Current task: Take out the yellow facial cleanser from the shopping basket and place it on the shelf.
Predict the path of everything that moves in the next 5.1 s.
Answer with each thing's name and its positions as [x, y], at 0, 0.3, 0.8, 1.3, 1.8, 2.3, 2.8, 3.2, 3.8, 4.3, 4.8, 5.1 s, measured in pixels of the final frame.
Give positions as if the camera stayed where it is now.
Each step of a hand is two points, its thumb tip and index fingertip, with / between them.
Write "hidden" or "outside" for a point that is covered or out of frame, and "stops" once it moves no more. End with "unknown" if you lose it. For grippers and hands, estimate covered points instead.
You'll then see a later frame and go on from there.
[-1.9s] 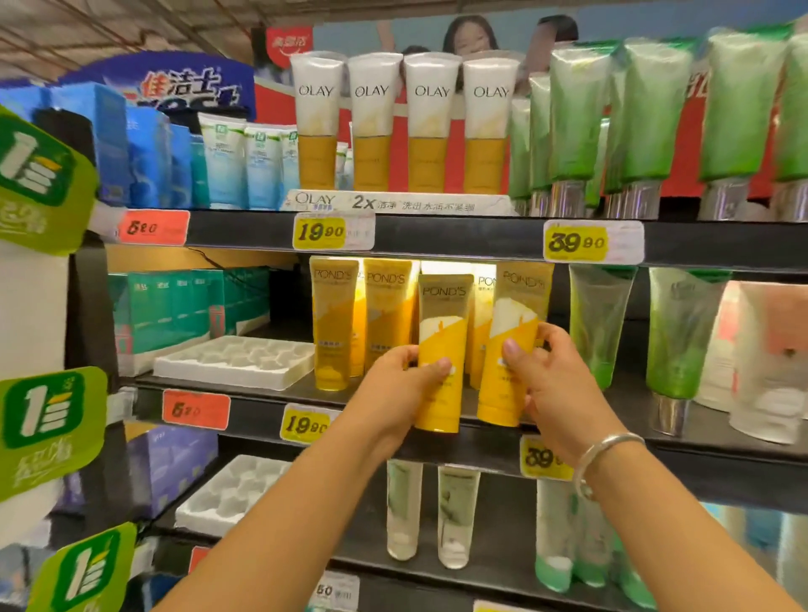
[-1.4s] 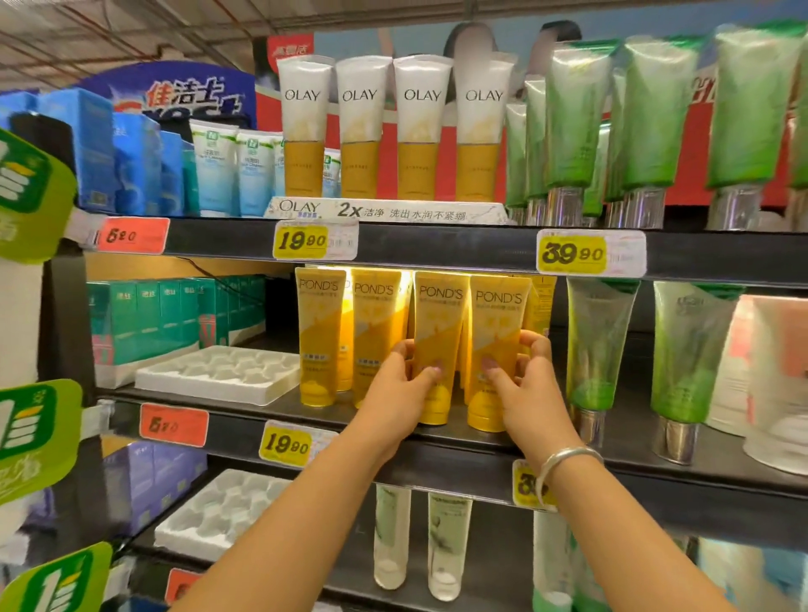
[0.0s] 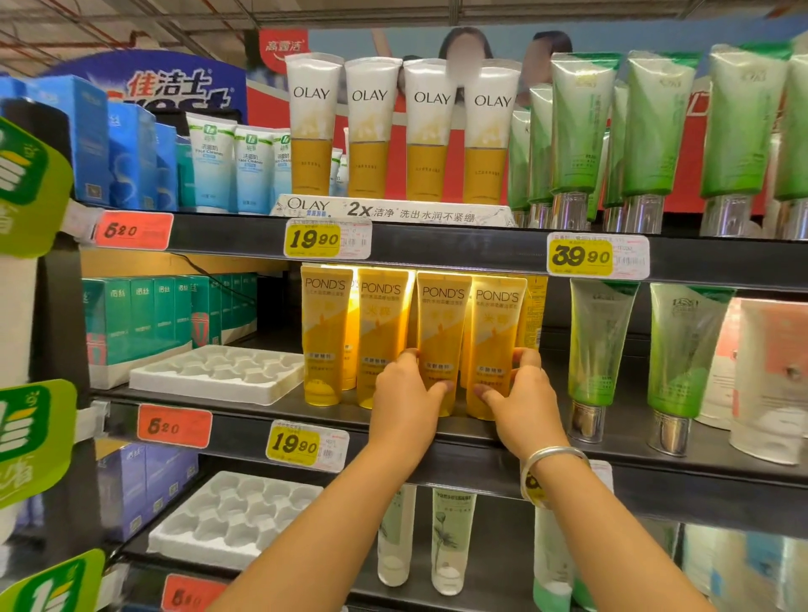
yellow Pond's cleanser tube: [441, 343] [445, 342] [465, 343] stops
left hand: [450, 370]/[421, 344] [447, 371]/[422, 346] [361, 357]/[351, 346] [340, 373]/[318, 350] [338, 368]/[317, 348] [330, 393]/[317, 376] outside unknown
right hand: [477, 382]/[504, 348] [476, 384]/[503, 361] [456, 381]/[473, 364] [364, 383]/[394, 359] [370, 379]/[399, 361] [384, 407]/[394, 381] outside unknown

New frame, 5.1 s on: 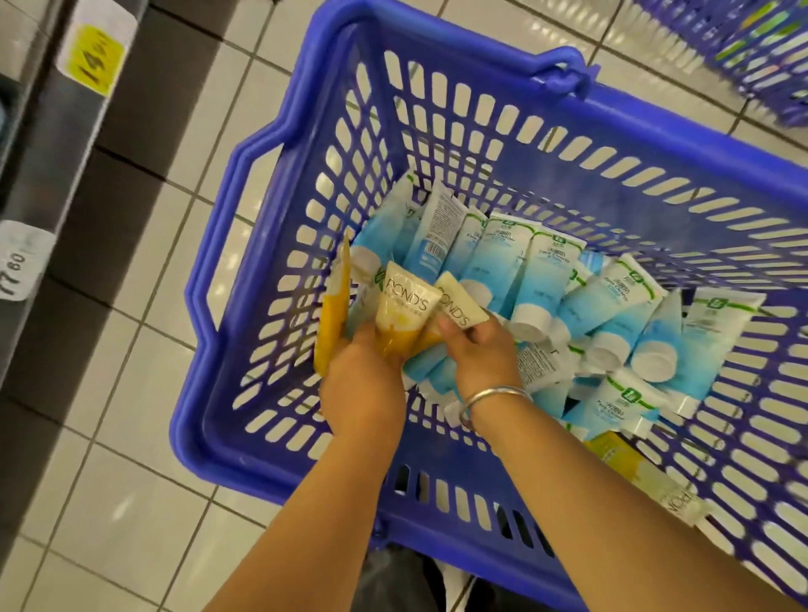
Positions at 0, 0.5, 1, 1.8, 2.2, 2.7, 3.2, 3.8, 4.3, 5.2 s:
yellow Pond's cleanser tube: [403, 312] [426, 326] [433, 326] hidden hidden hidden hidden hidden hidden hidden
yellow Pond's cleanser tube: [451, 312] [564, 358] [587, 411] hidden hidden hidden hidden hidden hidden hidden
left hand: [392, 341]/[370, 310] [417, 362]/[383, 325] [410, 343]/[392, 324] unknown
right hand: [437, 312]/[442, 303] [590, 323]/[573, 320] [623, 343]/[582, 340] unknown

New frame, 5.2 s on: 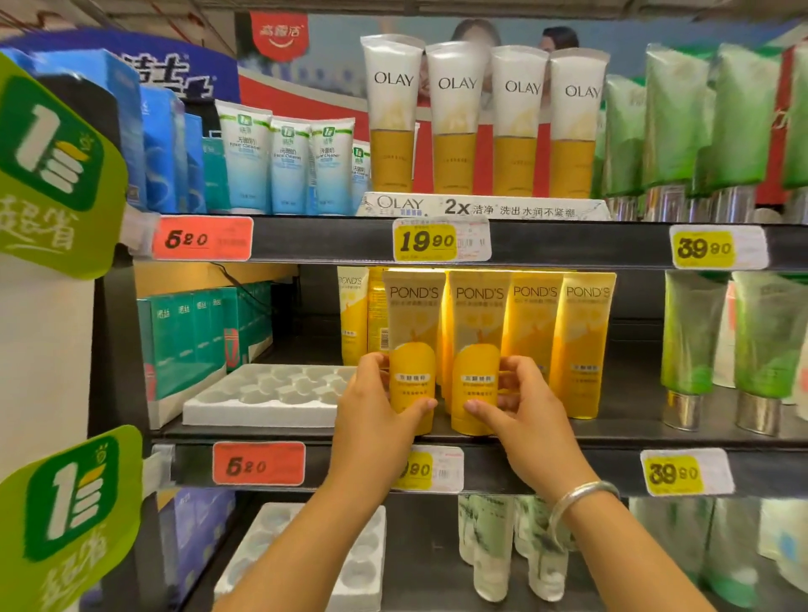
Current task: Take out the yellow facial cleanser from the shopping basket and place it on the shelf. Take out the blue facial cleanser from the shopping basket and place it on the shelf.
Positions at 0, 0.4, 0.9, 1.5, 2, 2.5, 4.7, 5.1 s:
left hand: [438, 391]/[399, 354] [438, 389]/[400, 349] [428, 385]/[398, 351] outside unknown
right hand: [461, 396]/[485, 360] [462, 393]/[481, 356] [504, 392]/[510, 368] outside unknown

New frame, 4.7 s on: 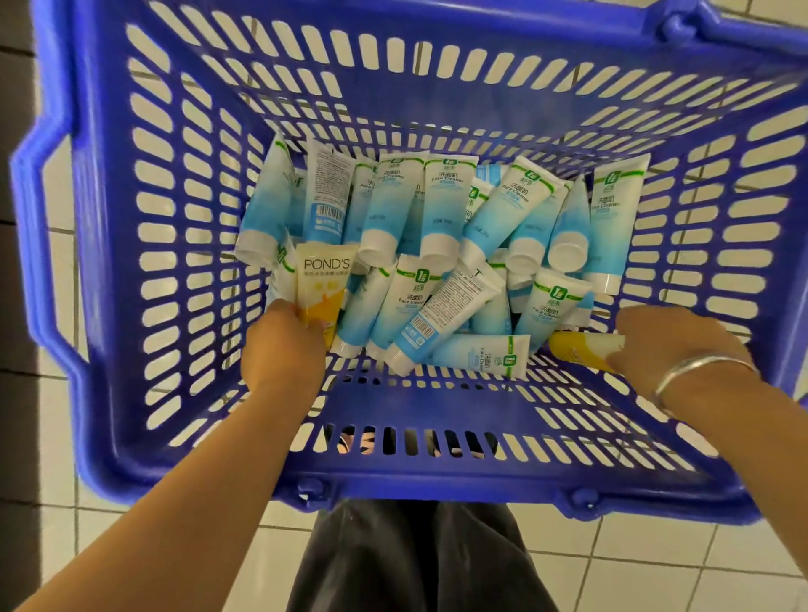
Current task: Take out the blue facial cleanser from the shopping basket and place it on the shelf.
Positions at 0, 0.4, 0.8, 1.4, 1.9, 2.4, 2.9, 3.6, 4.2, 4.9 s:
yellow Pond's cleanser tube: [323, 293] [323, 290] [339, 287] [303, 288] hidden hidden hidden hidden hidden hidden
yellow Pond's cleanser tube: [593, 350] [505, 276] [496, 306] [541, 256] hidden hidden hidden hidden hidden hidden
left hand: [313, 316]/[295, 316] [317, 317]/[292, 309] [336, 319]/[307, 301] [322, 290]/[309, 263] unknown
right hand: [604, 349]/[628, 345] [504, 241]/[516, 210] [484, 326]/[501, 271] [528, 243]/[524, 239] unknown

